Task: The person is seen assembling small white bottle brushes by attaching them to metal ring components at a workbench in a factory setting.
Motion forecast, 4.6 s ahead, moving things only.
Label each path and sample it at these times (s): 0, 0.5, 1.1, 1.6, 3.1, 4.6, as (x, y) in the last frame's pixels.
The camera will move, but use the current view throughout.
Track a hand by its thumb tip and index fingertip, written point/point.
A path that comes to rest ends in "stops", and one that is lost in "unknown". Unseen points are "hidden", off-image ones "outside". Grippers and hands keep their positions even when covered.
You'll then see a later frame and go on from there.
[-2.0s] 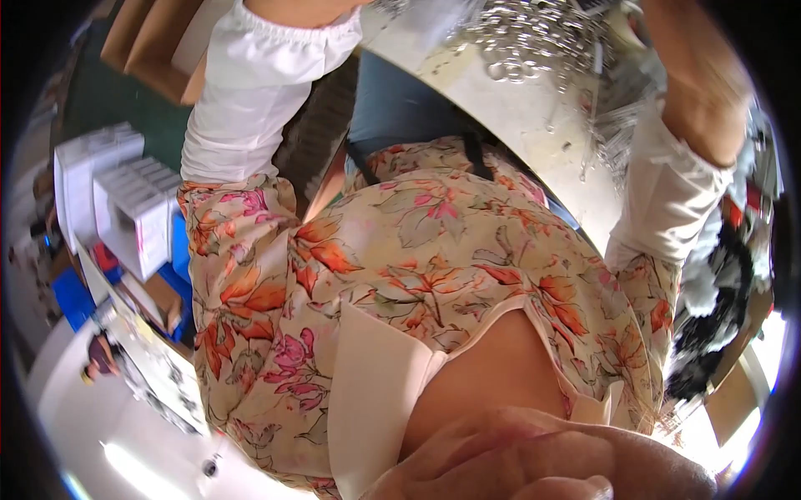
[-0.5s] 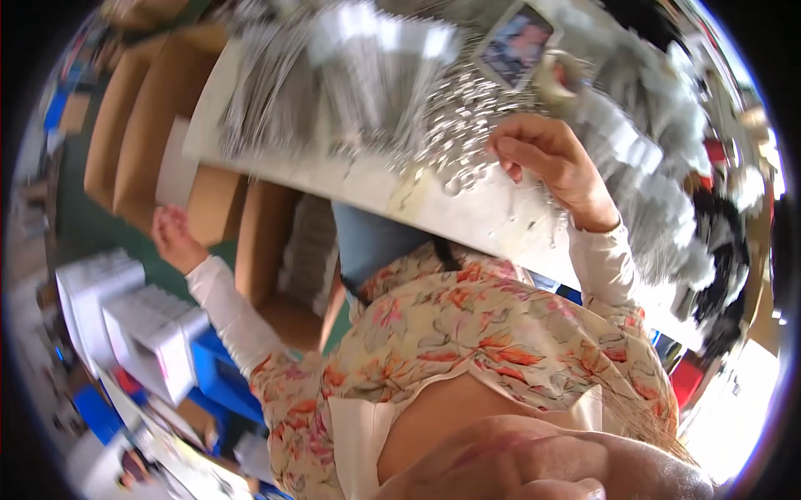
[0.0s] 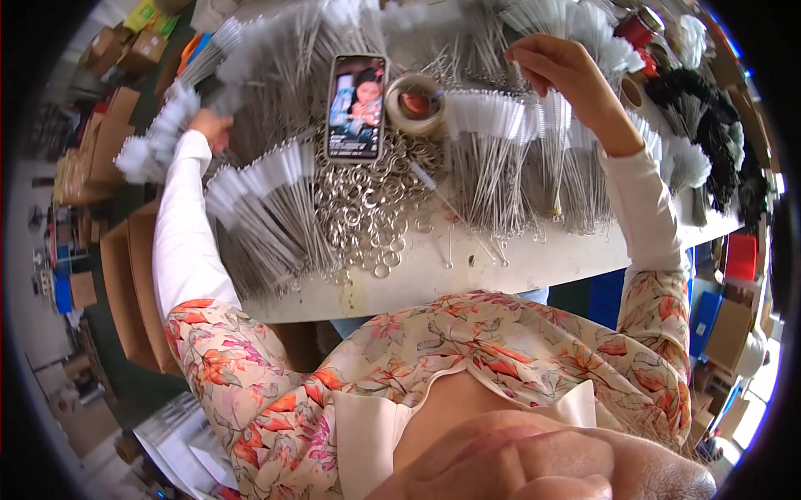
thin white wire brushes: hidden (182, 73) hidden hidden (243, 275) hidden
left hand: (228, 119)/(225, 128) (205, 91)/(209, 91) (295, 69)/(289, 71) (233, 50)/(234, 48) (264, 308)/(278, 296) (493, 306)/(497, 290)
right hand: (519, 55)/(507, 59) (410, 26)/(410, 27) outside (607, 35)/(612, 36) outside (542, 276)/(538, 274)

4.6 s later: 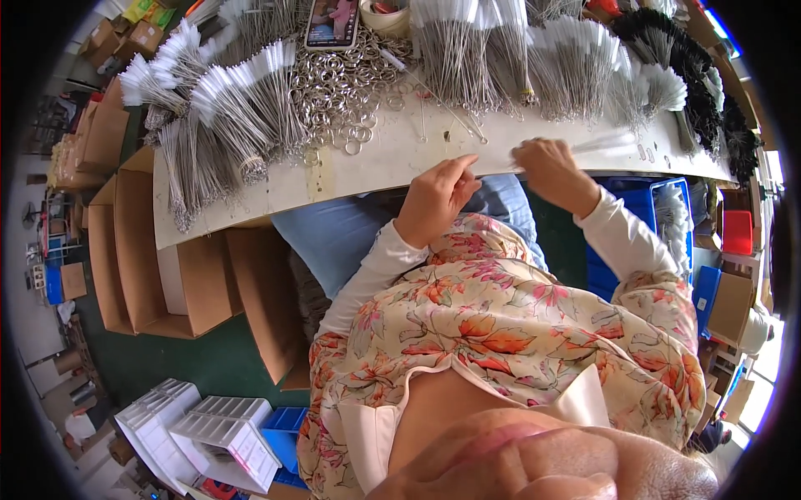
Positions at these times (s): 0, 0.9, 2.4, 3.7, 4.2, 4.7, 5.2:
bunch of white wire bottle brushes: (586, 147) (537, 182) (488, 170) (495, 151) (404, 147) (407, 154) (414, 171)
metal ring: hidden (366, 136) (391, 147) (390, 143) (387, 124) (391, 128) (382, 135)
left hand: (475, 183)/(476, 161) (373, 144)/(365, 137) (388, 131)/(392, 126) (389, 141)/(388, 113) (384, 129)/(384, 102) (393, 134)/(389, 109) (377, 139)/(379, 110)
right hand: (526, 163)/(522, 162) (462, 155)/(460, 153) (413, 153)/(405, 145) (418, 156)/(410, 143) (403, 113)/(396, 120) (409, 120)/(402, 130) (396, 125)/(389, 136)

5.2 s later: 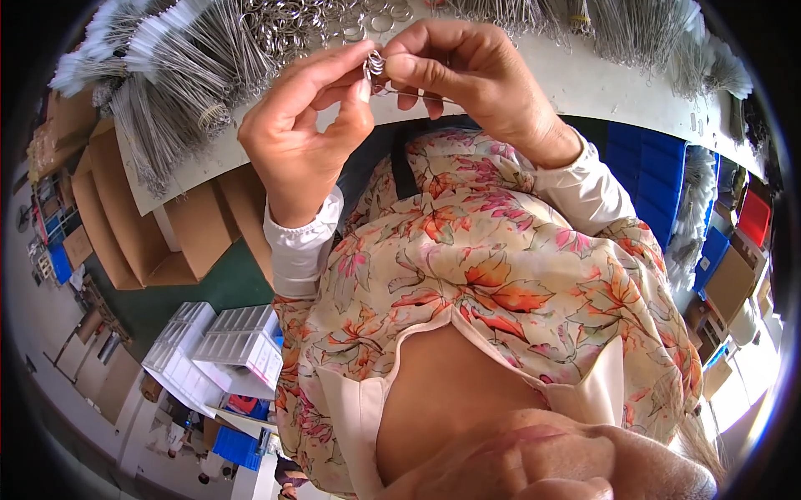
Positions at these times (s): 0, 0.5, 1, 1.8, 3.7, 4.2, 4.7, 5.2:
bunch of white wire bottle brushes: (419, 92) (499, 88) (458, 77) (458, 77) hidden (491, 109) (497, 121) (479, 70)
left hand: (361, 83)/(360, 44) (347, 78)/(354, 49) (228, 9)/(220, 18) (157, 123)/(154, 128) (462, 6)/outside (496, 65)/(505, 27) (488, 132)/(487, 82) (334, 84)/(325, 77)
right hand: (389, 69)/(379, 78) (392, 80)/(388, 71) outside unknown

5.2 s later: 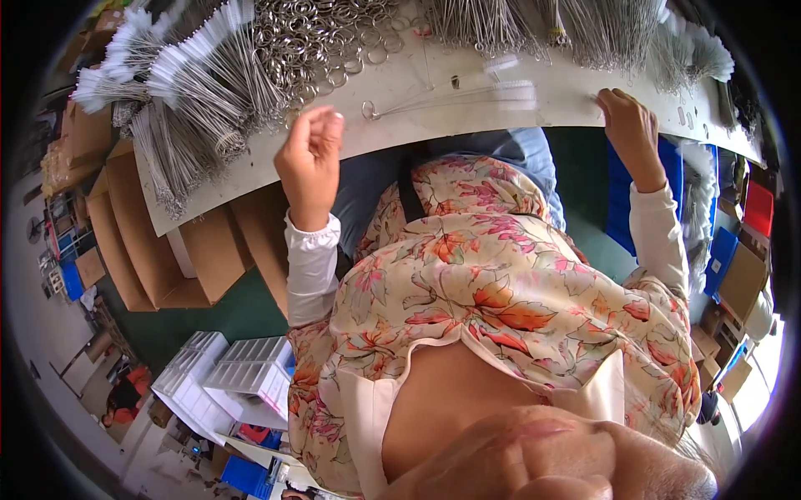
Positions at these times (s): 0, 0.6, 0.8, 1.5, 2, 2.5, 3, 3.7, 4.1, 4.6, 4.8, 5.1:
bunch of white wire bottle brushes: (469, 97) (499, 98) (509, 101) (434, 157) (443, 148) (442, 142) (436, 145) (426, 141) (415, 158) (389, 171) (347, 162) (327, 177)
metal ring: (368, 110) (358, 108) (363, 105) (359, 118) (388, 109) (384, 104) (374, 102) (368, 107) (364, 121) (337, 141) (315, 130) (287, 130)
left hand: (342, 117)/(334, 111) (358, 111)/(357, 107) (355, 121)/(361, 103) (356, 128)/(352, 92) (375, 123)/(373, 87) (376, 119)/(369, 82) (360, 109)/(358, 72) (353, 100)/(354, 83) (345, 117)/(350, 112) (314, 139)/(327, 132) (274, 135)/(293, 121) (246, 151)/(271, 131)
right hand: (597, 105)/(596, 98) (397, 136)/(397, 130) (400, 142)/(397, 135) (399, 131)/(391, 143) (408, 99)/(396, 114) (400, 87)/(392, 94) (391, 106)/(387, 108) (383, 106)/(380, 103) (382, 119)/(378, 115) (356, 138)/(352, 137) (338, 134)/(336, 129) (313, 155)/(310, 145)

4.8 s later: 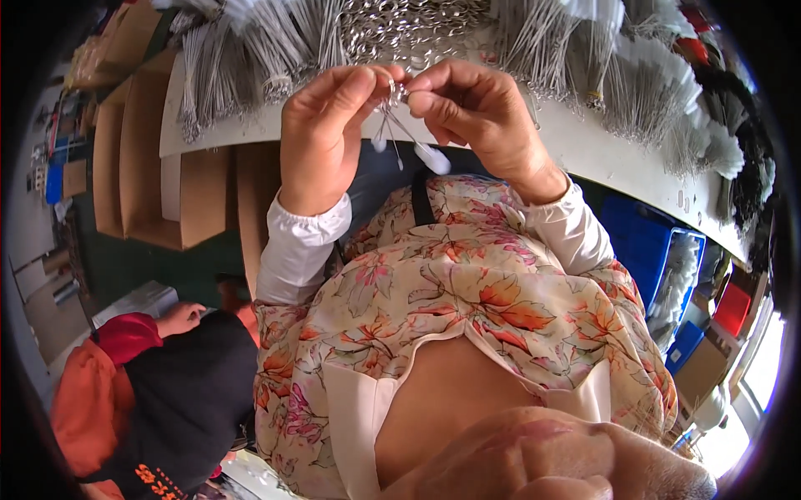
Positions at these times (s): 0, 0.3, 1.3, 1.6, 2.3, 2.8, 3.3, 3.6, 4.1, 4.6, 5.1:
bunch of white wire bottle brushes: (403, 134) (374, 144) (264, 277) (311, 237) (353, 178) hidden hidden hidden hidden hidden hidden
metal ring: (393, 91) (367, 81) (221, 269) (271, 232) hidden hidden hidden hidden hidden hidden hidden
left hand: (358, 77)/(380, 74) (323, 80)/(358, 72) (228, 264)/(228, 257) (274, 230)/(273, 227) (359, 181)/(349, 185) (365, 178)/(362, 179) (213, 180)/(215, 179) outside outside outside outside
right hand: (416, 101)/(411, 99) (381, 112)/(380, 104) (357, 137)/(358, 134) (375, 133)/(376, 132) (391, 154)/(388, 154) (395, 159)/(397, 159) (385, 163)/(394, 160) outside outside outside unknown

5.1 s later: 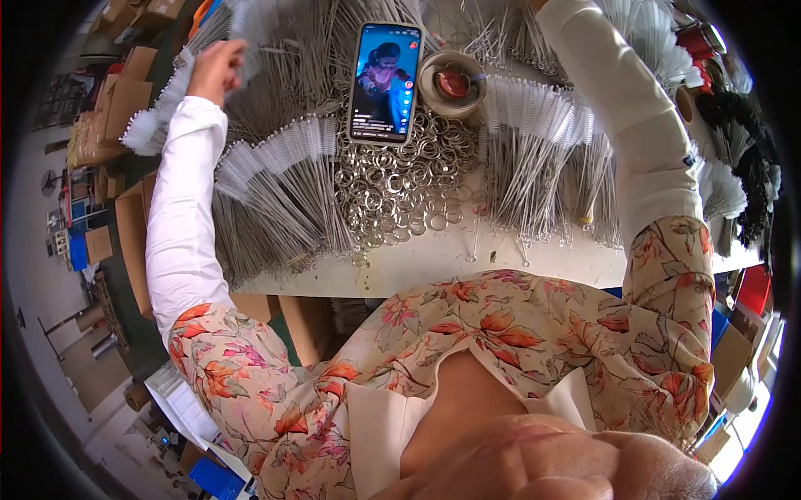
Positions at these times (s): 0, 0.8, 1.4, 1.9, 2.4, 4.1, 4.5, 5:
bunch of thick white bottle brushes: hidden hidden hidden hidden hidden (491, 113) (421, 166) (424, 170)
slim white bottle brush: hidden hidden hidden hidden hidden (296, 173) (347, 165) (392, 160)
left hand: (239, 37)/(242, 51) (279, 49)/(276, 55) (149, 15)/(158, 24) (314, 25)/(295, 39) (283, 36)/(278, 44) (377, 230)/(377, 205) (363, 225)/(372, 214) (404, 215)/(401, 212)
right hand: outside (693, 46)/(675, 45) (686, 52)/(650, 36) (728, 126)/(709, 103) (647, 37)/(651, 41) (490, 102)/(454, 115) (409, 190)/(372, 196) (409, 186)/(374, 193)

